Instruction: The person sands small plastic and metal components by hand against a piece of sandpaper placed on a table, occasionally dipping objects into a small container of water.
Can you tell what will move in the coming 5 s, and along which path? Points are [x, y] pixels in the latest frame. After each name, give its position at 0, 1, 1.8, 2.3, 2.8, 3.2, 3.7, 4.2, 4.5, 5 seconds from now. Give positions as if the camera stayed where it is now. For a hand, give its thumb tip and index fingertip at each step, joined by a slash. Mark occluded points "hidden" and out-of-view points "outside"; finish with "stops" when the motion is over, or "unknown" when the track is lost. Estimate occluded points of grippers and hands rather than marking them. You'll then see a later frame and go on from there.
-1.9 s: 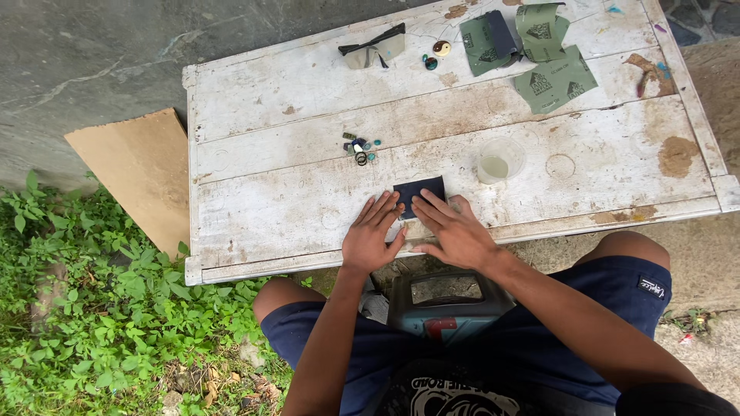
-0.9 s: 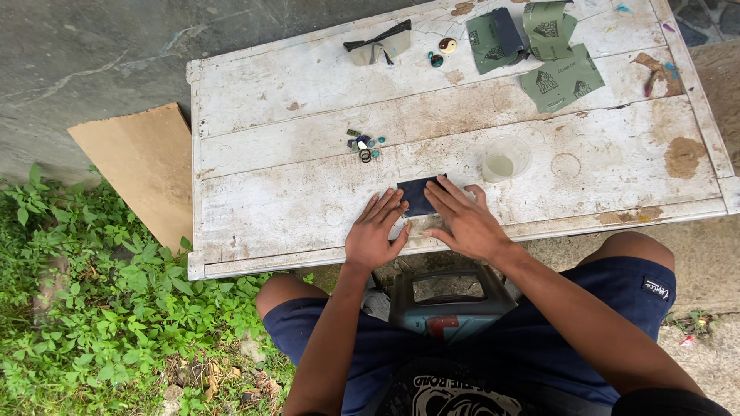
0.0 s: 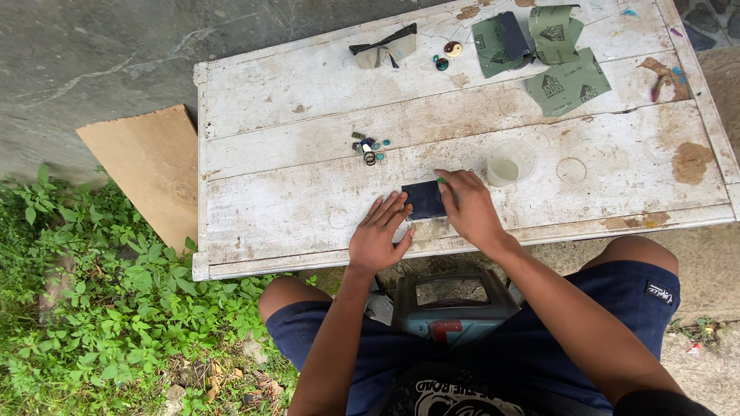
small green plastic piece: [441, 180] [450, 201] [469, 186] [469, 186] [511, 154] hidden hidden hidden hidden [434, 195]
right hand: [444, 188]/[434, 173] [460, 200]/[450, 182] [481, 186]/[465, 172] [472, 201]/[469, 175] [519, 159]/[511, 149] [509, 172]/[506, 173] [504, 169]/[511, 161] [475, 172]/[469, 173] [448, 206]/[445, 210] [443, 192]/[438, 187]

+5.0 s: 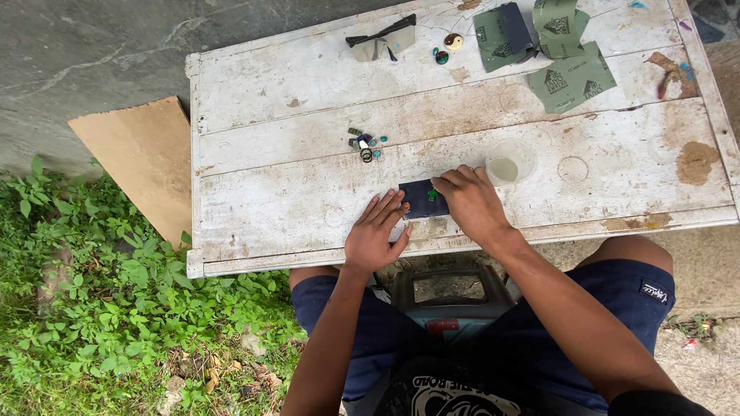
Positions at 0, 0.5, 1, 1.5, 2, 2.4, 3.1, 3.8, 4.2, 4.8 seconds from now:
right hand: [441, 191]/[436, 186] [430, 227]/[431, 199] [425, 238]/[426, 196] [423, 236]/[433, 194] [419, 245]/[422, 201] [426, 233]/[435, 191] [427, 234]/[434, 189] [420, 249]/[421, 205] [419, 255]/[416, 211] [412, 256]/[413, 211]

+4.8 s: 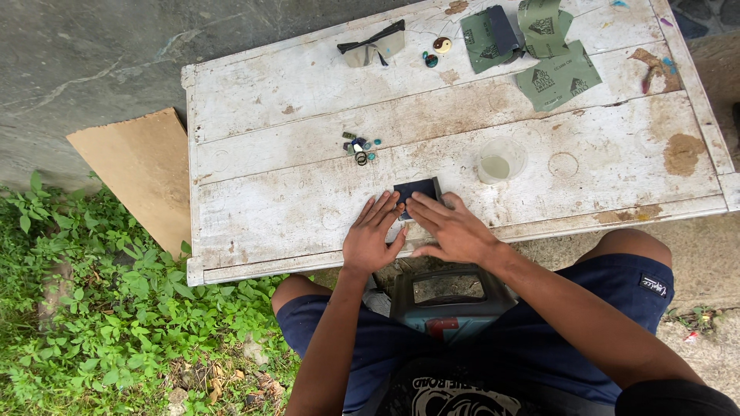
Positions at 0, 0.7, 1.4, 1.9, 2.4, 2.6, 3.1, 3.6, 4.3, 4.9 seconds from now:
right hand: [408, 255]/[409, 211] [414, 249]/[413, 208] [422, 225]/[429, 186] [415, 246]/[415, 203] [419, 239]/[423, 197] [423, 227]/[428, 187] [417, 247]/[415, 208] [414, 250]/[414, 208] [418, 232]/[422, 194] [416, 244]/[415, 204]

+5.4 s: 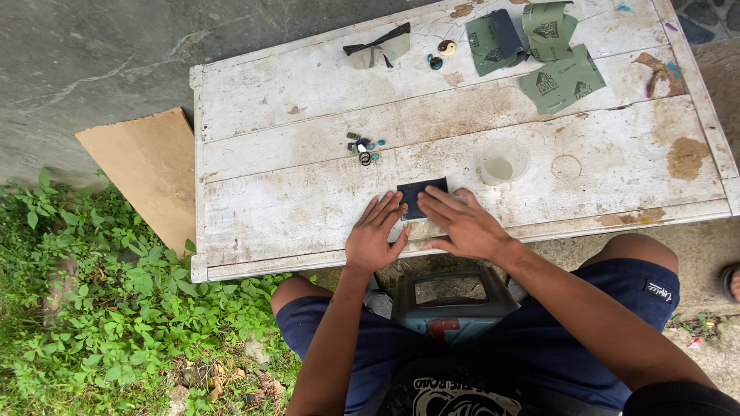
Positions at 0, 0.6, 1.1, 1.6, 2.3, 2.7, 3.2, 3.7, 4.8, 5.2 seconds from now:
right hand: [421, 248]/[419, 204] [423, 246]/[423, 199] [428, 237]/[430, 194] [425, 244]/[424, 201] [432, 248]/[426, 205] [430, 241]/[427, 199] [426, 244]/[423, 197] [427, 238]/[423, 195] [424, 231]/[428, 192] [426, 243]/[421, 204]

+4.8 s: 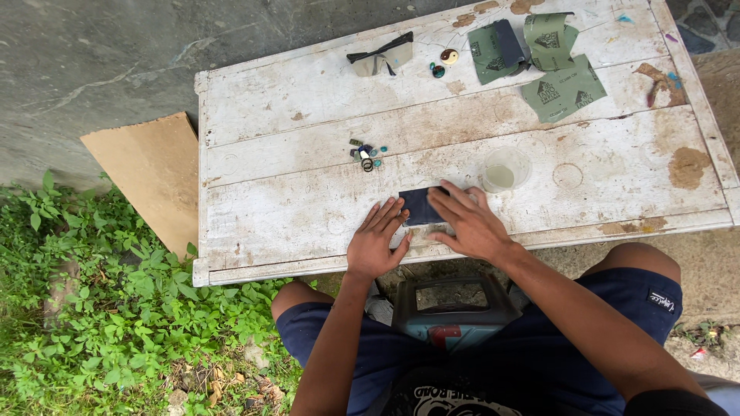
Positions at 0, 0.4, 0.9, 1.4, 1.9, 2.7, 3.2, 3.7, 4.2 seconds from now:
small green plastic piece: hidden hidden hidden hidden hidden hidden [425, 204] [426, 205] [430, 186]
right hand: [425, 238]/[429, 198] [427, 249]/[422, 210] [430, 230]/[431, 193] [427, 235]/[427, 200] [425, 232]/[423, 207] [424, 231]/[424, 204] [428, 215]/[426, 198] [432, 206]/[429, 204] [435, 193]/[434, 172]

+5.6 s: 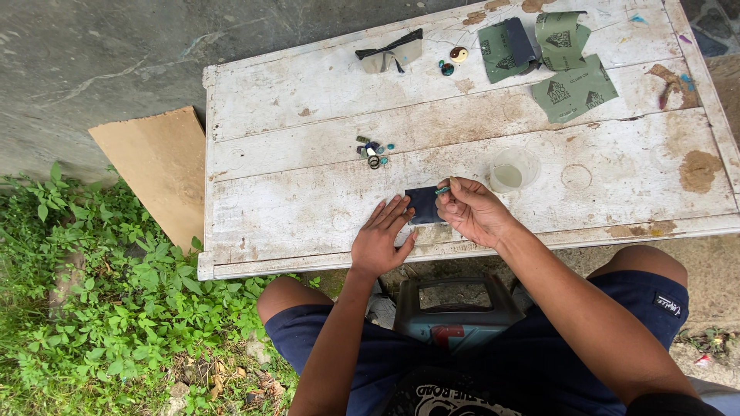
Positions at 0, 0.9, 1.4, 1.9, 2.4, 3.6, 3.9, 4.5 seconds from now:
right hand: [452, 181]/[437, 185] [442, 194]/[433, 179] [434, 210]/[428, 204] [430, 224]/[433, 206] [429, 229]/[436, 197] [427, 259]/[422, 218] stops

